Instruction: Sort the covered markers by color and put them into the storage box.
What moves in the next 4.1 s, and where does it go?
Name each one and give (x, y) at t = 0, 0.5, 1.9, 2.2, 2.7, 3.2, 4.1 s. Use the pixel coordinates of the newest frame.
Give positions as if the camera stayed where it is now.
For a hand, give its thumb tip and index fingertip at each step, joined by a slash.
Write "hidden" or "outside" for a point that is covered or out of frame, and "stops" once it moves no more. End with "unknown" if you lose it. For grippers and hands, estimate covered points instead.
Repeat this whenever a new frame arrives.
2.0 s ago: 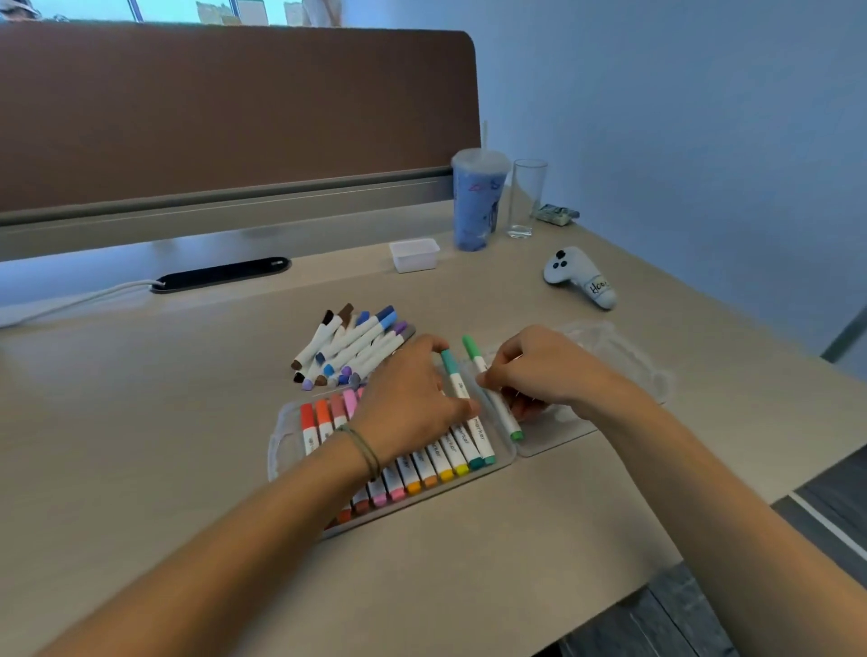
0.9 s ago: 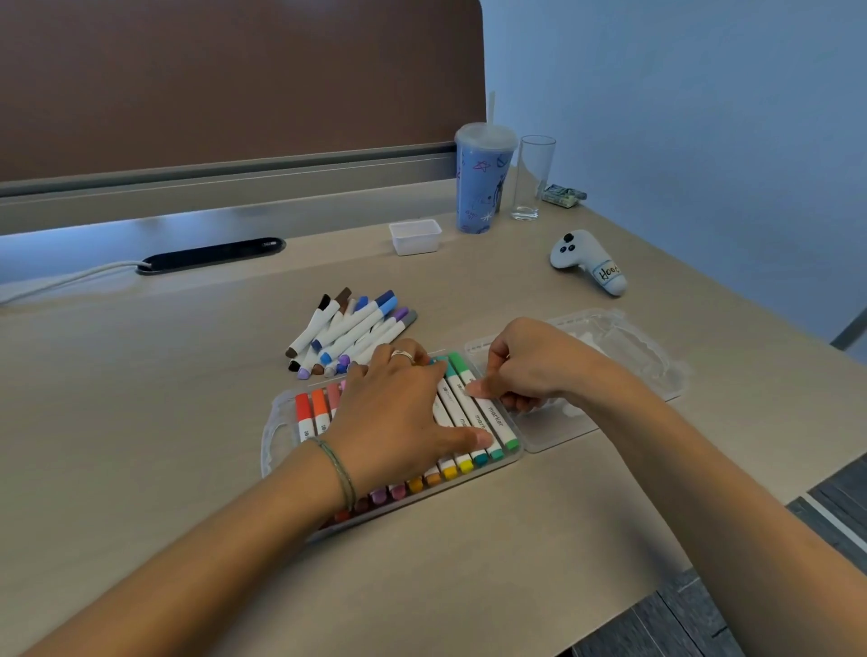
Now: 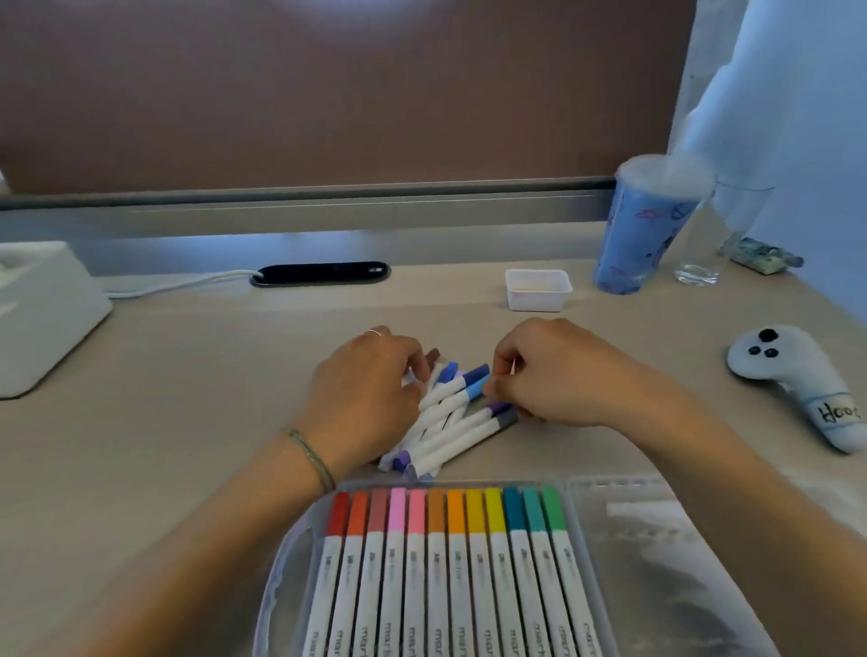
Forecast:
black-capped marker: (381, 394) (387, 390) (404, 384) (503, 441) (618, 580) (620, 610) (611, 602)
dark brown-capped marker: hidden (411, 408) (435, 382) (571, 422) (661, 526) (667, 519) (627, 589)
left hand: (420, 370)/(428, 370) (378, 374)/(380, 372) (402, 337)/(417, 311) (504, 397)/(512, 354) (629, 532)/(624, 473) outside/(628, 497) outside/(617, 480)
right hand: (484, 384)/(495, 397) (470, 378)/(486, 402) (479, 344)/(474, 340) (597, 361)/(584, 346) (650, 441)/(641, 429) (653, 440)/(633, 448) (611, 564)/(594, 481)

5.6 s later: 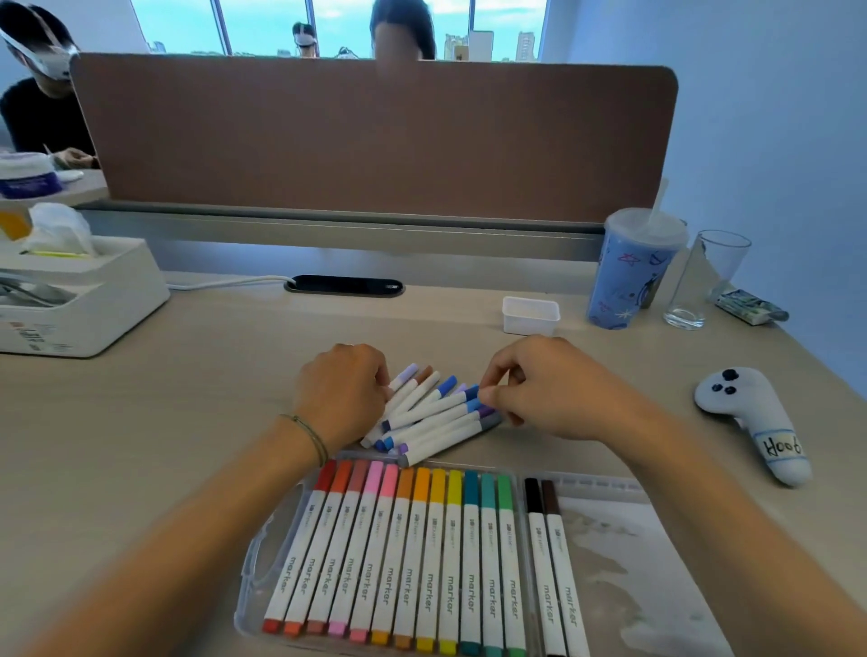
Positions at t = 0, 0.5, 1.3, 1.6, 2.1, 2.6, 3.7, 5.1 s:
light brown-capped marker: (401, 400) (409, 395) (432, 385) (492, 431) (592, 556) (594, 581) (585, 575) (586, 576)
gray-capped marker: (451, 440) (451, 440) (470, 441) (558, 417) (662, 549) (638, 559) (604, 576) (607, 584)
left hand: (390, 377)/(383, 384) (407, 378)/(386, 397) (440, 377)/(444, 364) (501, 419)/(515, 361) (607, 524)/(598, 458) (633, 578)/(596, 470) (601, 615)/(585, 500) (430, 401)/(416, 400)
right hand: (477, 388)/(478, 393) (493, 374)/(484, 373) (497, 431)/(495, 416) (578, 409)/(577, 399) (632, 489)/(622, 482) (617, 501)/(629, 519) (577, 538)/(618, 562) (488, 388)/(492, 401)

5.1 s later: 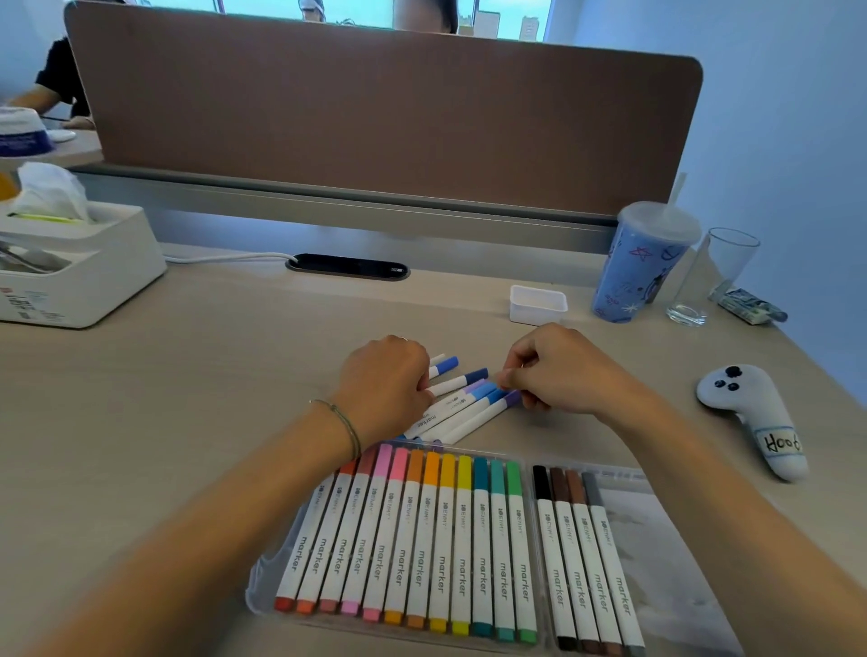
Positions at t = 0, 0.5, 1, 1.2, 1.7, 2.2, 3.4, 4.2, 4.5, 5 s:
navy-capped marker: (442, 389) (381, 348) (376, 353) (385, 353) (391, 347) (404, 345) (618, 510) (627, 559) (635, 562) (635, 568)
all-white marker: (415, 378) (415, 378) (415, 378) (415, 378) (415, 378) (415, 378) (678, 473) (681, 534) (668, 548) (661, 562)
royal blue-capped marker: (433, 371) (409, 383) (410, 382) (420, 371) (461, 379) (444, 381) (474, 388) stops
left hand: (437, 385)/(423, 384) (382, 357)/(388, 353) (385, 354)/(379, 356) (394, 355)/(387, 356) (405, 361)/(392, 352) (429, 353)/(420, 367) (634, 467)/(639, 413) (659, 538)/(629, 450) (682, 608)/(629, 468) (678, 641)/(623, 479)
right hand: (497, 374)/(501, 387) (460, 357)/(446, 358) (437, 373)/(435, 369) (451, 368)/(447, 361) (488, 364)/(482, 363) (468, 371)/(464, 365) (661, 427)/(649, 450) (645, 489)/(649, 522) (636, 499)/(656, 549) (638, 539)/(651, 562)

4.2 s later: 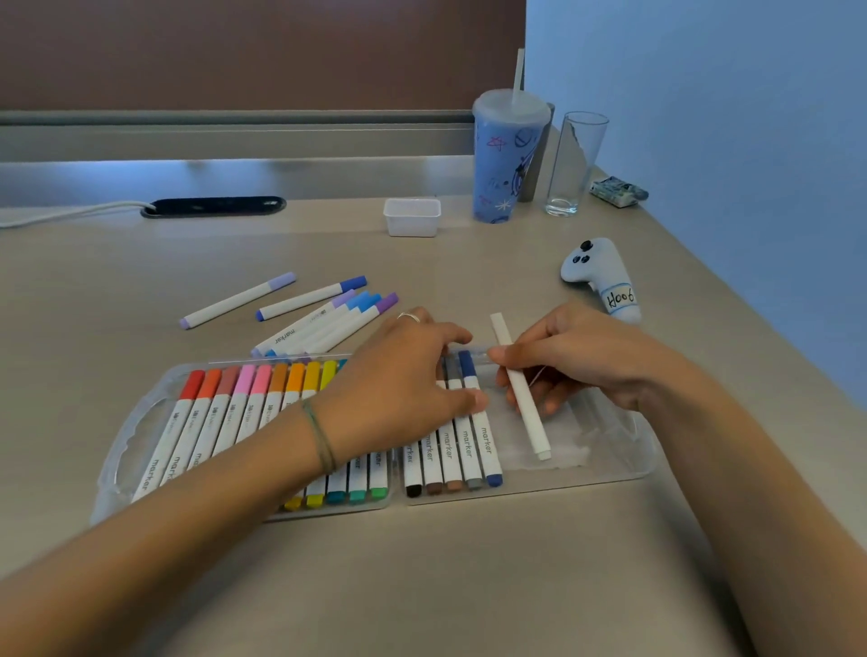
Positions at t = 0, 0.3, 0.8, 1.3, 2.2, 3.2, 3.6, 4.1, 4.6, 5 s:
all-white marker: (520, 386) (511, 401) (508, 414) (497, 414) stops
light blue-capped marker: (318, 325) (318, 325) (318, 325) (318, 325) (318, 325) (318, 325) (318, 325) (339, 318) (336, 317) (277, 281)
purple-capped marker: (351, 325) (351, 325) (351, 325) (351, 325) (351, 325) (351, 325) (351, 325) (371, 331) (380, 341) (380, 341)
left hand: (496, 392)/(479, 326) (509, 440)/(476, 341) (503, 466)/(473, 352) (492, 469)/(475, 354) (494, 467)/(473, 352) (447, 368)/(446, 334) (321, 304)/(321, 305) (345, 323)/(330, 308) (337, 317)/(333, 311) (271, 260)/(277, 215)
right hand: (486, 354)/(495, 384) (479, 365)/(502, 404) (485, 399)/(499, 415) (477, 388)/(504, 421) (471, 404)/(501, 421) (459, 350)/(491, 380) (389, 297)/(408, 321) (384, 288)/(390, 311) (395, 269)/(389, 287) (354, 285)/(351, 277)

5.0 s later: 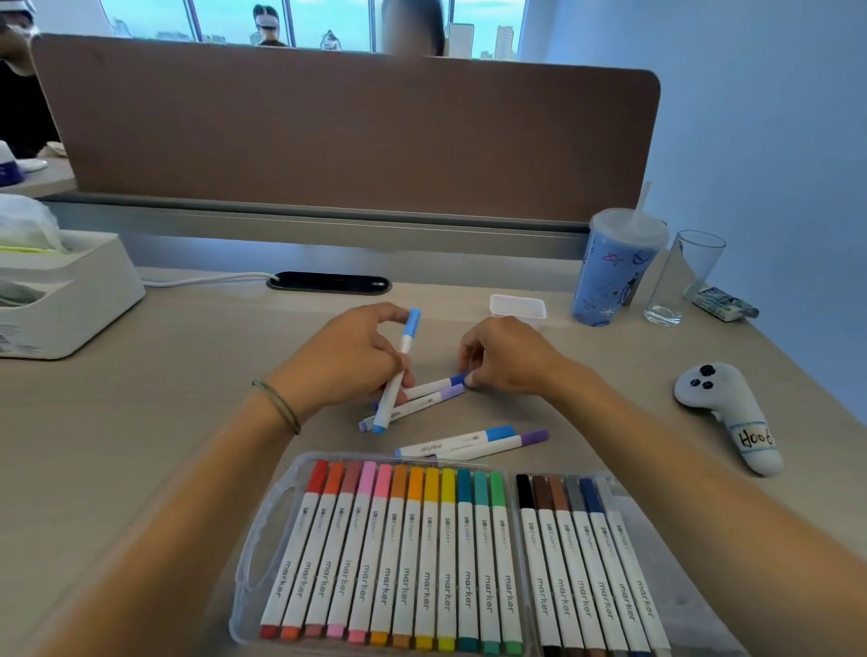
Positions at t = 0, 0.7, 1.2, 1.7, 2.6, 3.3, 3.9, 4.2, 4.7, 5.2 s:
royal blue-capped marker: (427, 389) (498, 381) (690, 503) (679, 578) (658, 577) stops
light blue-capped marker: (397, 371) (448, 391) (607, 489) (582, 533) (579, 530) (642, 514) (671, 559) (660, 564) (673, 573) (674, 576)
sky blue-capped marker: (455, 442) (455, 442) (455, 442) (455, 442) (455, 442) (455, 442) (455, 442) (455, 442) (455, 442) (476, 444)
left hand: (406, 359)/(412, 314) (456, 363)/(473, 326) (611, 431)/(631, 413) (602, 481)/(609, 457) (617, 485)/(608, 462) (615, 455)/(627, 434) (627, 519)/(616, 493) (631, 550)/(610, 523) (603, 485)/(590, 484) (470, 435)/(470, 430)
right hand: (463, 380)/(460, 371) (544, 357)/(543, 353) (693, 419)/(674, 403) (641, 471)/(636, 469) (626, 545)/(609, 489) (648, 474)/(634, 510) (662, 535)/(678, 565) (652, 541)/(676, 565) (604, 477)/(637, 507) (509, 391)/(517, 405)

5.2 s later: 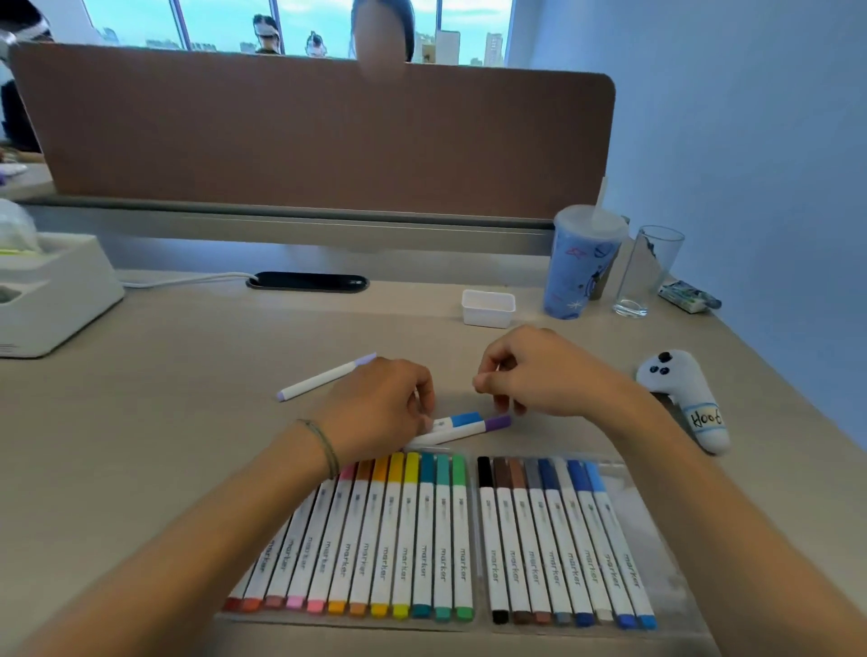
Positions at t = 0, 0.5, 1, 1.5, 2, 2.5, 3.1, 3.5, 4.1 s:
sky blue-capped marker: (433, 425) (427, 404) (350, 357) (401, 370) (620, 483) (673, 537) (655, 553) (646, 548) (637, 548)
purple-capped marker: (458, 432) (458, 432) (457, 441) (475, 408) (674, 434) (752, 518) (747, 545) (720, 547) (692, 553)
left hand: (435, 421)/(434, 415) (432, 399)/(426, 407) (366, 337)/(377, 355) (417, 351)/(426, 318) (606, 463)/(599, 392) (663, 517)/(649, 440) (695, 590)/(639, 466) (687, 604)/(641, 467) (664, 598)/(639, 461)
right hand: (471, 378)/(478, 392) (480, 372)/(481, 382) (465, 429)/(462, 420) (482, 417)/(480, 408) (672, 433)/(679, 431) (686, 431)/(712, 465) (668, 454)/(674, 483) (659, 495)/(661, 492) (626, 481)/(654, 510)

